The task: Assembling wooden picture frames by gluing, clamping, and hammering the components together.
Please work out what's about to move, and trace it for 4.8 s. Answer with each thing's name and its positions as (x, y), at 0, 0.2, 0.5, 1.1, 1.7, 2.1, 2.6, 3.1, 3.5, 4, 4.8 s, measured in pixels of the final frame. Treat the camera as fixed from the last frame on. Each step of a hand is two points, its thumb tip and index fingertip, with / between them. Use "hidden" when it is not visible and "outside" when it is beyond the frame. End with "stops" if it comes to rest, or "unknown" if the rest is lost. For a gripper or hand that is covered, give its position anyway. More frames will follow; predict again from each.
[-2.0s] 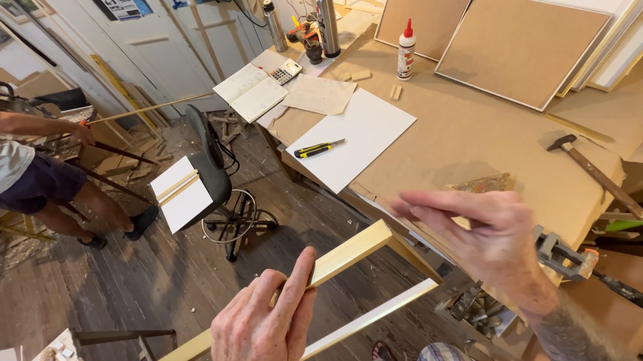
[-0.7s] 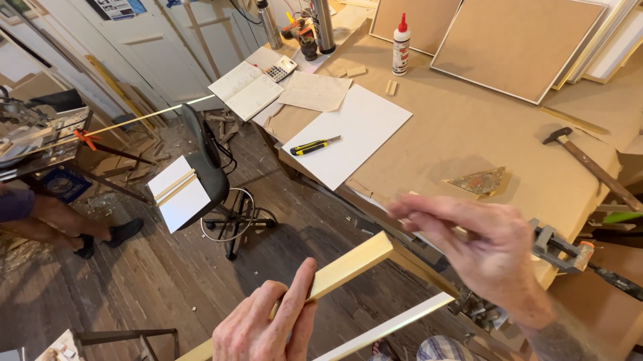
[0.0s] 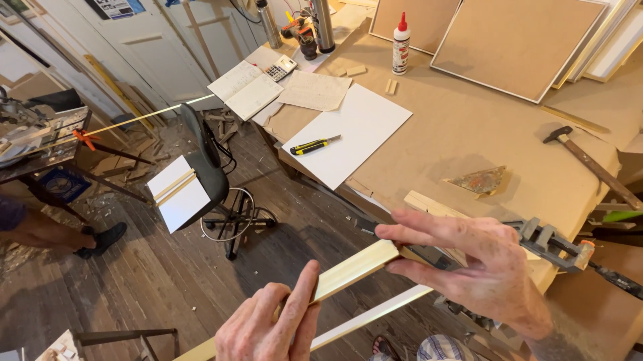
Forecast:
gold-edged wooden picture frame: (332, 301) (328, 299) (326, 297) (323, 296) (323, 296) (319, 297) (324, 301) (326, 305) (322, 308) (314, 305) (331, 306)
left hand: (314, 295)/(313, 264) (316, 294)/(313, 264) (318, 295)/(313, 262) (314, 295)/(310, 263) (311, 296)/(307, 265) (309, 300)/(304, 269) (318, 306)/(316, 275) (319, 311)/(318, 282) (316, 312)/(315, 281) (301, 305)/(302, 276) (290, 302)/(296, 279)
right hand: (387, 274)/(396, 217) (382, 269)/(402, 214) (382, 265)/(409, 218) (382, 266)/(391, 235) (382, 267)/(387, 256) (451, 243)/(454, 264) (366, 262)/(361, 266) (374, 272)/(367, 271) (369, 261)/(365, 271) (346, 274)/(347, 272) (331, 265)/(327, 276)

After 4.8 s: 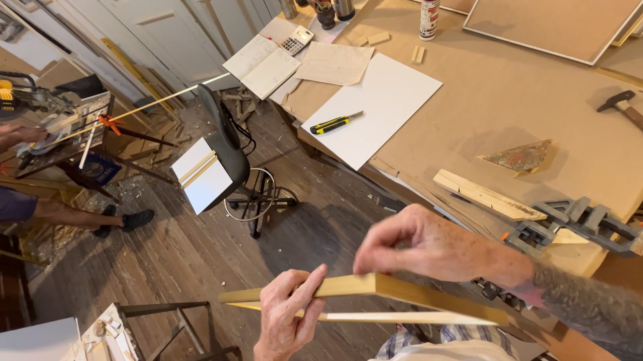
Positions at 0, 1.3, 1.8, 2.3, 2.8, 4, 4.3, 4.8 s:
gold-edged wooden picture frame: (362, 299) (466, 140) (478, 151) (481, 149) (469, 142) (420, 132) stops
white and brown backing board: (372, 108) (372, 108) (372, 108) (372, 108) (356, 104) (369, 62) (407, 55) (425, 114)
yellow and black utility knife: (334, 124) (334, 124) (334, 124) (322, 93) (311, 91) stops
left hand: (318, 292)/(324, 269) (406, 125)/(399, 108) (393, 130)/(399, 117) (321, 104)/(319, 91) (317, 126)/(318, 135) (314, 102)/(308, 113) (346, 81)/(354, 71) (353, 145)/(349, 115)
right hand: (363, 258)/(357, 268) (533, 139)/(540, 133) (520, 152)/(531, 147) (515, 153)/(528, 153) (496, 150)/(517, 144) (441, 70)/(446, 67) (458, 35)/(450, 45) (463, 97)/(464, 113)

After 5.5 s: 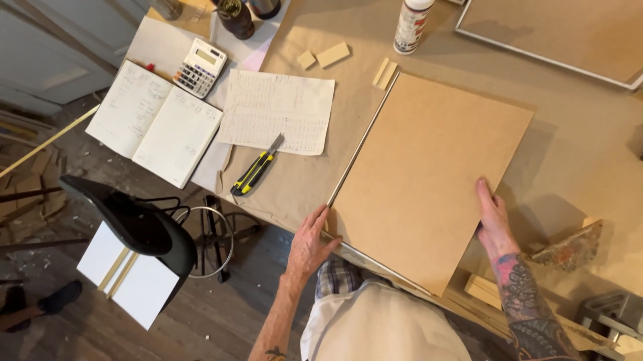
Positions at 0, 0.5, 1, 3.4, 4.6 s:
gold-edged wooden picture frame: (414, 178) (414, 178) (407, 178) outside outside
white and brown backing board: (427, 178) (426, 179) (412, 178) outside outside
left hand: (340, 242)/(328, 210) (339, 241)/(329, 210) (336, 237)/(328, 209) outside outside
right hand: (480, 177)/(470, 187) (472, 178)/(466, 189) (462, 184)/(484, 174) outside outside

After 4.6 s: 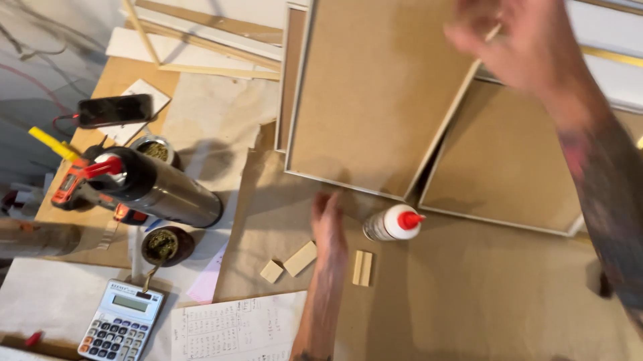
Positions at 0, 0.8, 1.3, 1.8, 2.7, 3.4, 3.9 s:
left hand: (337, 195)/(335, 200) outside outside outside outside outside outside
right hand: (454, 31)/(463, 1) outside outside outside outside outside outside

